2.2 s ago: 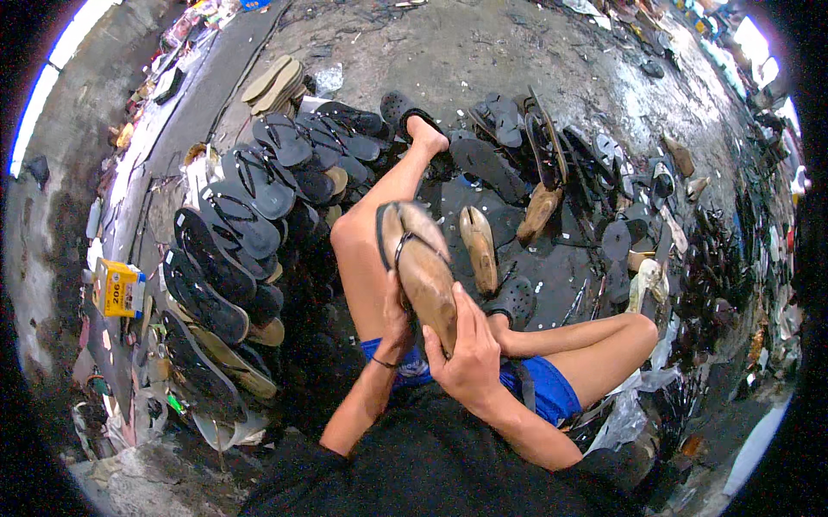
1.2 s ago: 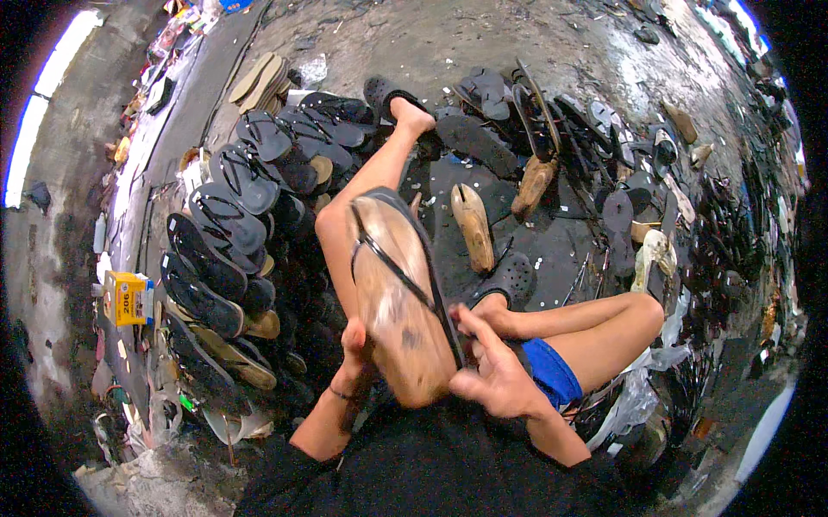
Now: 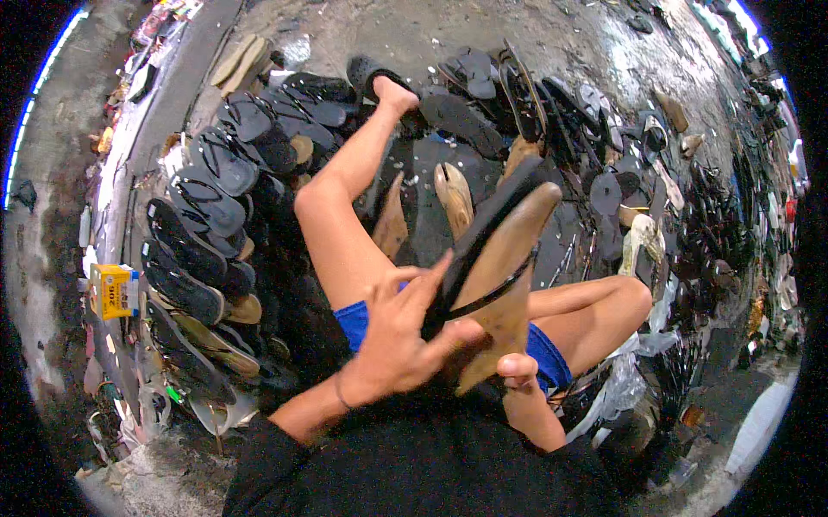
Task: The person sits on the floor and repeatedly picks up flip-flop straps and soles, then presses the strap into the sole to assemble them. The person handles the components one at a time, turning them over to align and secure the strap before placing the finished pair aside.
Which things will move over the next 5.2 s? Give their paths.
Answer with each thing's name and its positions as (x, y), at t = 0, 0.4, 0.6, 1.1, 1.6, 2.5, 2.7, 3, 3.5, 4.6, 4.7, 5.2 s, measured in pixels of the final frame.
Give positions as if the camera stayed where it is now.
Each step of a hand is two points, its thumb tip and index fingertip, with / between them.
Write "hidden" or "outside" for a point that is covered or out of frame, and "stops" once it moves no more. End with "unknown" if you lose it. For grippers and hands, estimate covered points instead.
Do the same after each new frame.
black flip-flop: (481, 246) (502, 329) (497, 326) (506, 270) (457, 272) (446, 250) (447, 231) (247, 145) (238, 139) stops
tan flip-flop with dark underside: (463, 123) (463, 123) (463, 123) (463, 123) (463, 123) (463, 123) (463, 123) (466, 128) (427, 175) (374, 319) (375, 316) (366, 269)
wooden shoe last: (502, 284) (533, 351) (531, 348) (521, 327) (528, 274) (532, 178) stops
wooden shoe last: (389, 220) (389, 220) (389, 220) (389, 220) (389, 220) (389, 220) (389, 220) (389, 220) (389, 220) (389, 220) (391, 216) (444, 218)
left hand: (474, 324)/(443, 259) (466, 369)/(463, 385) (448, 380)/(442, 403) (446, 344)/(452, 296) (420, 333)/(417, 293) (402, 191)/(477, 192) (442, 245)/(434, 222) (265, 163)/(243, 162) (400, 189)/(370, 155) (365, 302)/(354, 279) (384, 318)/(385, 287) (361, 251)/(375, 237)
right hand: (517, 368)/(472, 268) (570, 379)/(521, 329) (569, 384)/(522, 343) (502, 349)/(501, 282) (425, 336)/(472, 277) (508, 210)/(512, 180) (461, 186)/(457, 168) (494, 156)/(508, 129) (460, 251)/(467, 238) (386, 228)/(416, 221) (380, 240)/(411, 234) (474, 239)/(463, 224)

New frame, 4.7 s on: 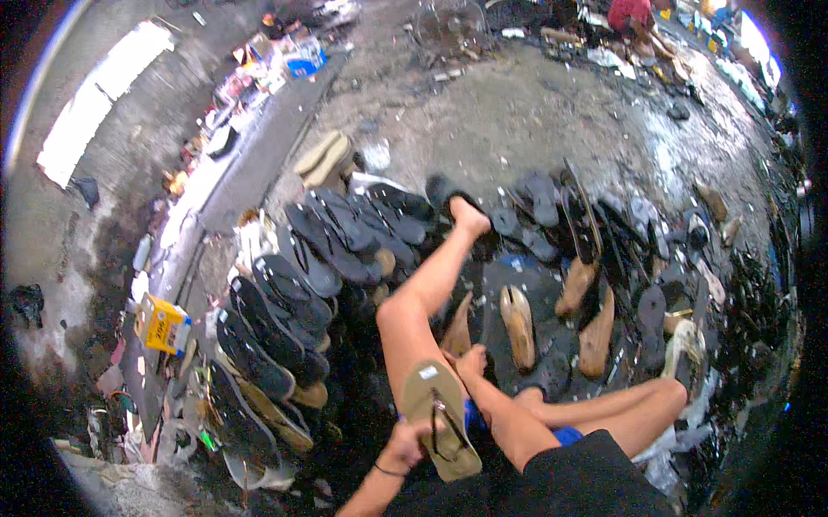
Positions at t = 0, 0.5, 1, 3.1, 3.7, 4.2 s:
tan flip-flop with dark underside: (440, 420) (436, 379) (442, 402) (506, 411) (531, 442) (563, 412)
wooden shoe last: (457, 330) (509, 341) (466, 419) (484, 438) (551, 464) (554, 465)
left hand: (446, 422)/(449, 396) (433, 363)/(444, 352) (409, 381)/(460, 376) outside/(487, 403) (494, 474)/(490, 491) (484, 458)/(499, 423)
right hand: (443, 350)/(471, 346) (532, 359)/(523, 344) (478, 463)/(496, 423) (484, 466)/(473, 439) (593, 487)/(541, 450) (550, 482)/(533, 409)

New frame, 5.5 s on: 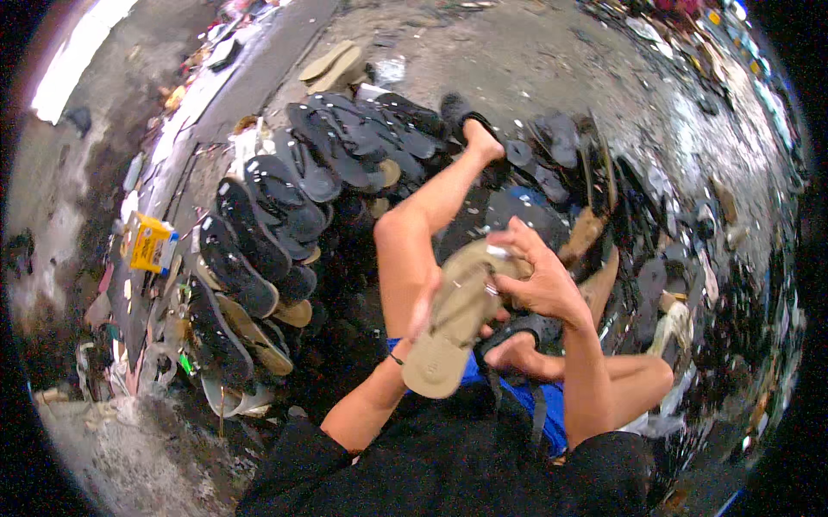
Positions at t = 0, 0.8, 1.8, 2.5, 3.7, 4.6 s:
tan flip-flop with dark underside: (459, 314) (306, 176) stops
black flip-flop: hidden (581, 124) (479, 425) (432, 333) (445, 314) (488, 366)
wooden shoe last: hidden (492, 277) (492, 277) (492, 277) (456, 325) (469, 383)
left hand: (431, 270)/(486, 273) (394, 208)/(378, 180) (475, 441)/(492, 413) (442, 347)/(439, 328) (423, 302)/(461, 301) (417, 437)/(463, 343)
right hand: (499, 274)/(501, 242) (585, 157)/(586, 157) (507, 451)/(499, 419) (483, 310)/(490, 292) (458, 360)/(487, 327) (499, 402)/(472, 401)

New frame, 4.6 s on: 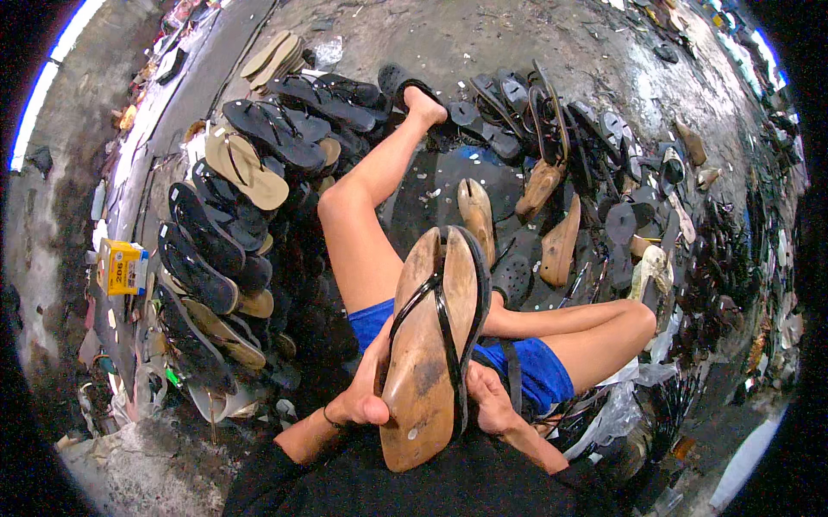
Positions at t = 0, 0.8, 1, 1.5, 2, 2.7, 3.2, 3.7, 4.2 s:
black flip-flop: (446, 330) (483, 333) (491, 346) (540, 326) (454, 285) (220, 205) stops
black flip-flop: (485, 129) (485, 129) (485, 129) (485, 129) (485, 129) (485, 129) (483, 124) (449, 325) (422, 379)
wooden shoe last: (427, 349) (510, 361) (514, 373) (532, 396) (476, 309) (436, 251) (446, 238) stops
left hand: (369, 409)/(416, 309) (450, 342)/(440, 345) (459, 379)/(453, 399) (471, 368)/(487, 333) (417, 341)/(421, 311) (148, 219)/(146, 208) (395, 250)/(388, 231) (435, 360)/(456, 315) (413, 429)/(418, 388)
right hand: (464, 366)/(438, 368) (560, 377)/(497, 323) (563, 381)/(513, 347) (549, 372)/(517, 298) (428, 346)/(460, 294) (437, 275)/(456, 255) (501, 151)/(507, 152) (489, 360)/(508, 304) (460, 416)/(453, 385)

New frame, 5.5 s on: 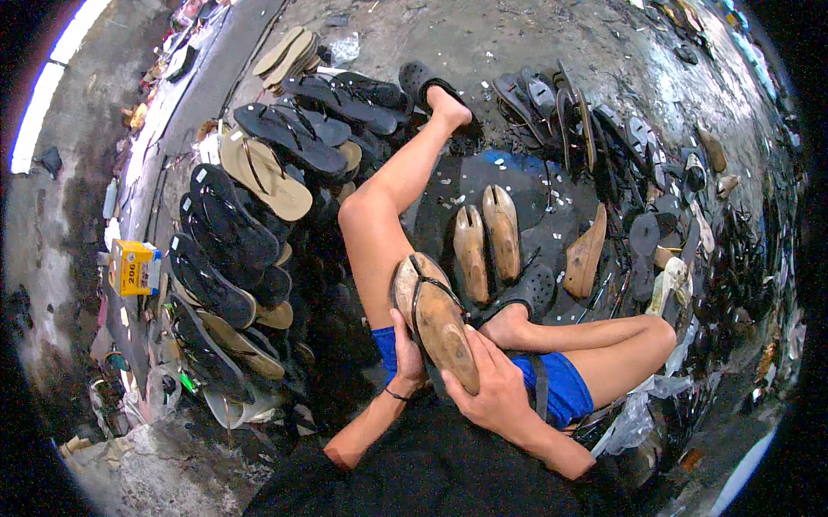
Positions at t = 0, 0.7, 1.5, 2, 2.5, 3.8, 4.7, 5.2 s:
black flip-flop: (422, 310) (442, 266) (481, 340) (527, 293) (524, 369) (437, 236) (236, 191) (237, 162)
wooden shoe last: (437, 323) (453, 264) (445, 359) (525, 333) (543, 387) (504, 294) (563, 204) (563, 204)
left hand: (390, 305)/(439, 294) (466, 283)/(439, 244) (385, 446)/(445, 332) (489, 380)/(471, 303) (468, 416)/(456, 432) (405, 200)/(446, 195) (237, 196)/(191, 189) (296, 173)/(261, 148)
right hand: (448, 373)/(472, 326) (446, 357)/(490, 295) (493, 401)/(469, 414) (538, 405)/(487, 339) (581, 428)/(534, 377) (528, 329)/(538, 296) (526, 165)/(537, 147) (534, 171)/(541, 154)

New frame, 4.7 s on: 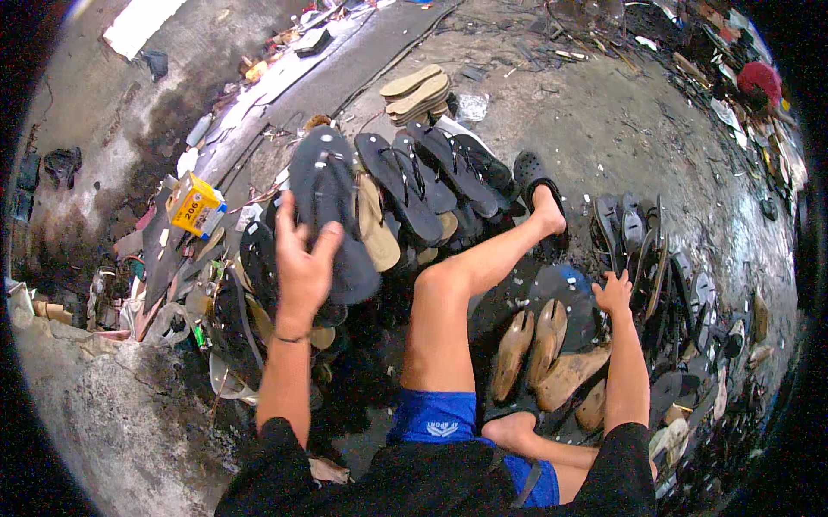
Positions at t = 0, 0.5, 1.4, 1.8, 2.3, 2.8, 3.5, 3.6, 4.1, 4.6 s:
black flip-flop: (331, 213) (343, 190) (345, 202) stops
tan flip-flop with dark underside: (609, 235) (596, 249) (470, 469) (462, 421) (462, 393) (450, 394) (486, 356) (483, 356) (491, 446) (502, 427)
wooden shoe last: (511, 353) (511, 353) (511, 353) (511, 353) (514, 358) (464, 423) (498, 383) (490, 393) (465, 459) (487, 460)
left hand: (333, 225)/(291, 194) (398, 233)/(374, 194) (427, 471)/(465, 464) (448, 418)/(450, 400) (463, 383)/(483, 373) (430, 368)/(480, 381) (492, 393)/(489, 343) (483, 375)/(489, 346) (429, 456)/(471, 429) (469, 500)/(494, 437)
right hand: (593, 288)/(609, 274) (598, 302)/(610, 286) (470, 490)/(475, 470) (526, 394)/(565, 370) (511, 372)/(531, 360) (449, 453)/(490, 425) (458, 422)/(519, 395) (442, 430)/(523, 401) (471, 454)/(452, 438) (482, 487)/(488, 429)

